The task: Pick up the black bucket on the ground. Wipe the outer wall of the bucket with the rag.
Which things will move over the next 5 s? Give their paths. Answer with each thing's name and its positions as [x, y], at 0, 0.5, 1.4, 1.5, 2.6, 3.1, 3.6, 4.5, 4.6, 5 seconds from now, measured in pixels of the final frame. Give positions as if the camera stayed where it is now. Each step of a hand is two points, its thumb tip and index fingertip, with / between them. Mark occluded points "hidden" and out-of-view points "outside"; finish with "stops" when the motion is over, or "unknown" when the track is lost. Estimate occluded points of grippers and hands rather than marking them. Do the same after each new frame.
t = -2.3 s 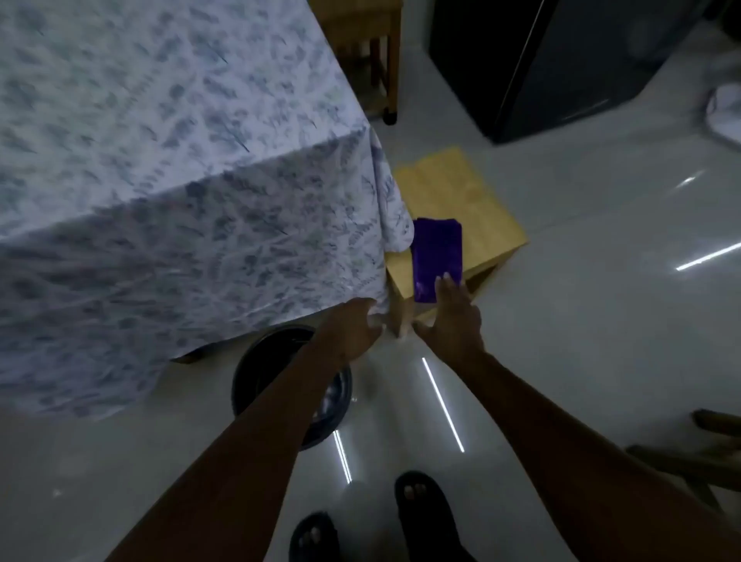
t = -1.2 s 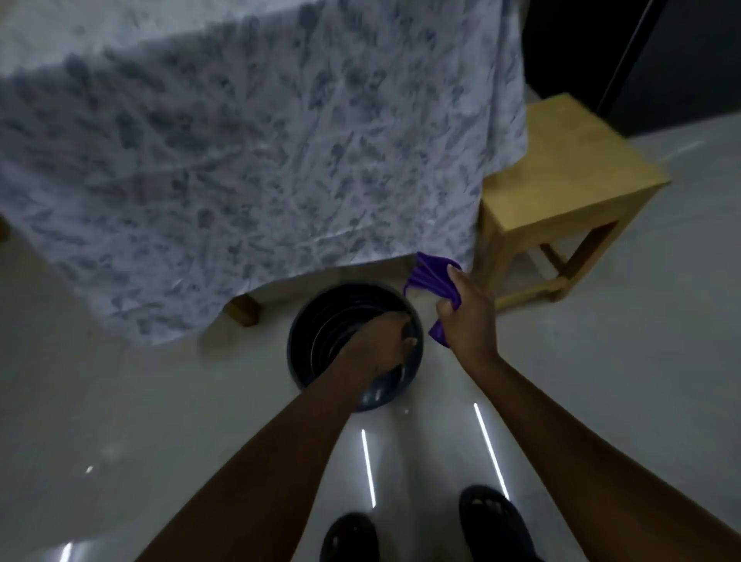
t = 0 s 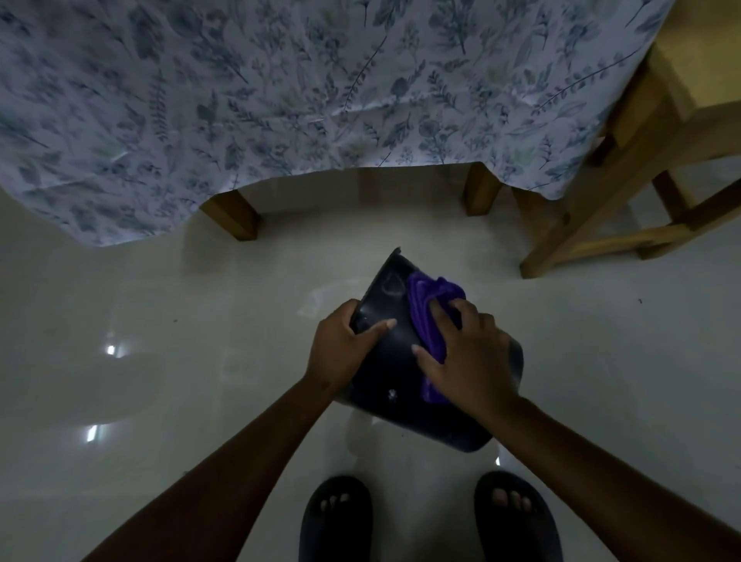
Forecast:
purple rag: [434, 324] [453, 345] [421, 323] [406, 335] [424, 303] [442, 329] [432, 328] [456, 314] [458, 313] [445, 315]
black bucket: [423, 362] [420, 362] [417, 359] [417, 358] [420, 353] [414, 377] [410, 373] [430, 344] [431, 343] [433, 333]
left hand: [388, 320]/[375, 321] [374, 322]/[363, 319] [371, 322]/[361, 323] [375, 320]/[364, 321] [385, 293]/[375, 298] [372, 318]/[368, 327] [384, 291]/[377, 306] [397, 300]/[390, 292] [391, 296]/[384, 293] [397, 282]/[388, 281]
right hand: [417, 344]/[438, 305] [435, 353]/[449, 320] [398, 334]/[408, 301] [387, 353]/[397, 307] [422, 271]/[423, 270] [436, 290]/[440, 274] [428, 302]/[440, 281] [444, 295]/[461, 269] [448, 293]/[465, 268] [433, 307]/[445, 277]

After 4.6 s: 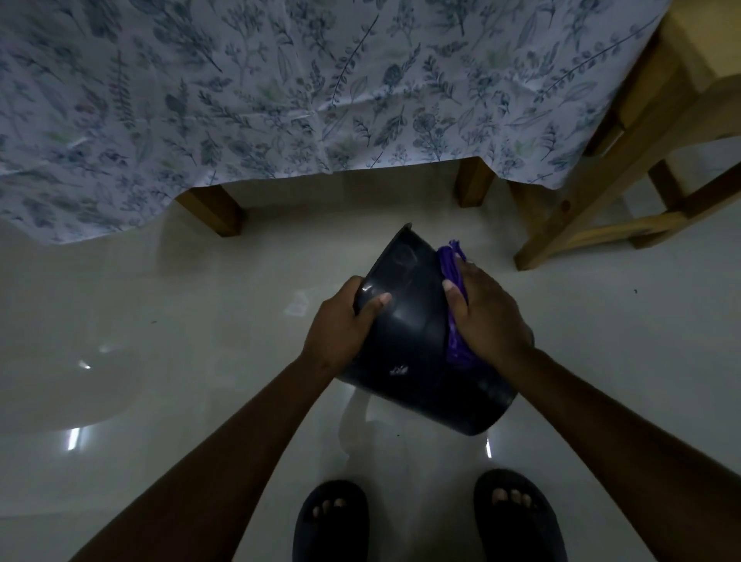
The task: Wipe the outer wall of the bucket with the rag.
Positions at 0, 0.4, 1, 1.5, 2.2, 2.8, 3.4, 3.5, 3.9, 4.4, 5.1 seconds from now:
purple rag: [457, 307] [444, 310] [445, 313] [444, 338] [447, 320] [447, 352] [441, 344] [432, 307] [435, 335] [427, 323] [441, 286]
black bucket: [428, 340] [431, 330] [424, 363] [424, 370] [420, 369] [421, 359] [424, 358] [419, 364] [421, 355] [427, 337] [430, 337]
left hand: [386, 291]/[378, 288] [392, 276]/[383, 276] [399, 290]/[389, 298] [412, 281]/[407, 285] [390, 283]/[380, 295] [392, 274]/[384, 283] [397, 269]/[390, 279] [397, 269]/[390, 280] [399, 269]/[395, 272] [385, 280]/[381, 292] [386, 269]/[382, 279]
right hand: [446, 287]/[462, 260] [431, 302]/[442, 269] [434, 291]/[433, 276] [423, 338]/[440, 297] [434, 306]/[449, 282] [411, 370]/[433, 321] [408, 347]/[427, 302] [418, 295]/[433, 276] [401, 354]/[420, 305] [402, 338]/[413, 291] [426, 273]/[442, 246]

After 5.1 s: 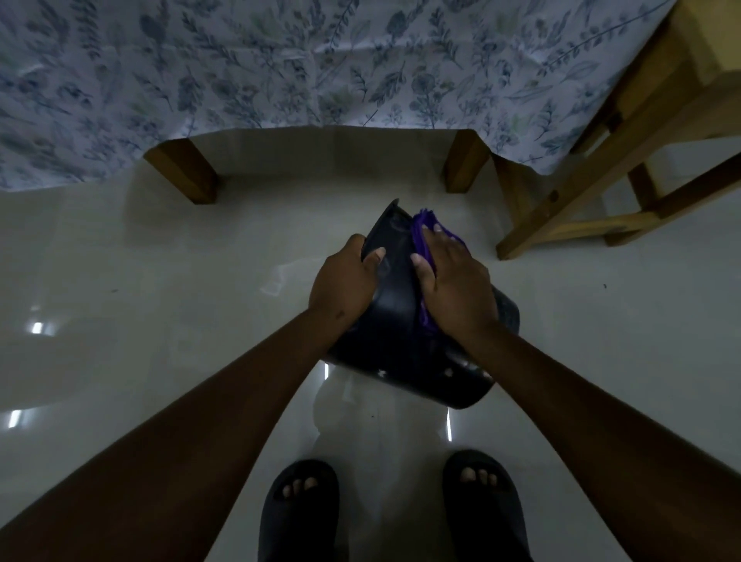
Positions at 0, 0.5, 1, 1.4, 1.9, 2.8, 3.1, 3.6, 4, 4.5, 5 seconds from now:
purple rag: [430, 267] [436, 267] [432, 274] [436, 300] [440, 284] [442, 272] [416, 280] [415, 275] [435, 279] [419, 269] [427, 264]
black bucket: [417, 316] [417, 308] [410, 311] [418, 299] [411, 315] [409, 303] [407, 302] [405, 309] [403, 310] [400, 317] [412, 295]
left hand: [377, 245]/[370, 255] [385, 233]/[376, 242] [393, 231]/[384, 240] [378, 249]/[370, 262] [374, 251]/[366, 260] [366, 246]/[361, 249] [372, 241]/[367, 248] [367, 243]/[363, 249] [366, 242]/[360, 249] [364, 241]/[361, 249] [356, 259]/[354, 267]
right hand: [417, 251]/[433, 226] [420, 263]/[435, 234] [414, 269]/[429, 234] [404, 337]/[417, 289] [413, 298]/[426, 263] [441, 247]/[449, 233] [398, 277]/[409, 243] [391, 281]/[404, 242] [423, 264]/[434, 233] [416, 237]/[415, 225] [417, 251]/[423, 220]

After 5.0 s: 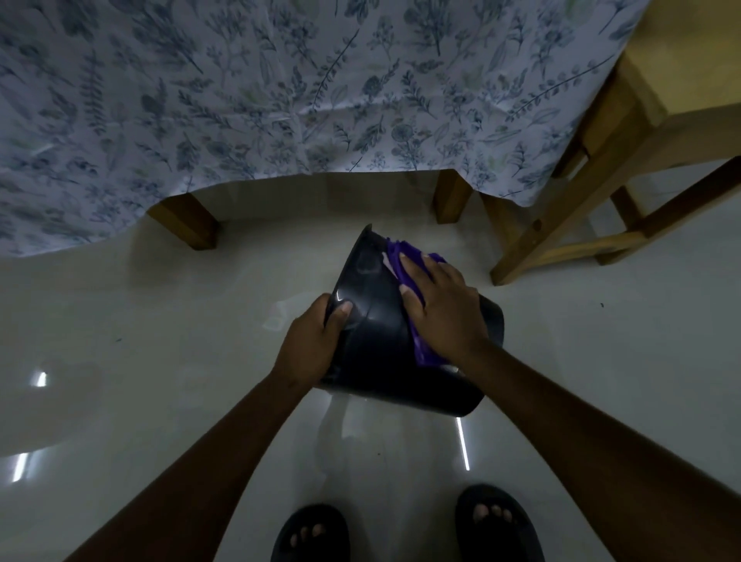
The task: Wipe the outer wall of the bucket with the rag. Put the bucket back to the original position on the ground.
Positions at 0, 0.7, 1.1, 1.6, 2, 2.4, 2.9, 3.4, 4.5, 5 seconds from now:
purple rag: [419, 299] [430, 304] [411, 307] [401, 325] [394, 341] [403, 304] [398, 322] [419, 286] [547, 280] outside
black bucket: [405, 331] [400, 343] [388, 358] [389, 347] [383, 347] [385, 357] [386, 353] [361, 303] [419, 252] [419, 252]
left hand: [348, 300]/[348, 307] [348, 280]/[342, 298] [347, 282]/[343, 298] [349, 281]/[348, 298] [348, 277]/[345, 298] [343, 287]/[344, 302] [352, 280]/[350, 301] [389, 292]/[361, 293] [473, 315]/[463, 301] [596, 189]/[589, 180]
right hand: [408, 287]/[412, 256] [424, 283]/[426, 274] [405, 282]/[407, 270] [388, 344]/[385, 304] [373, 380]/[375, 331] [393, 285]/[401, 262] [384, 332]/[390, 290] [429, 270]/[419, 250] [572, 253]/[576, 209] outside

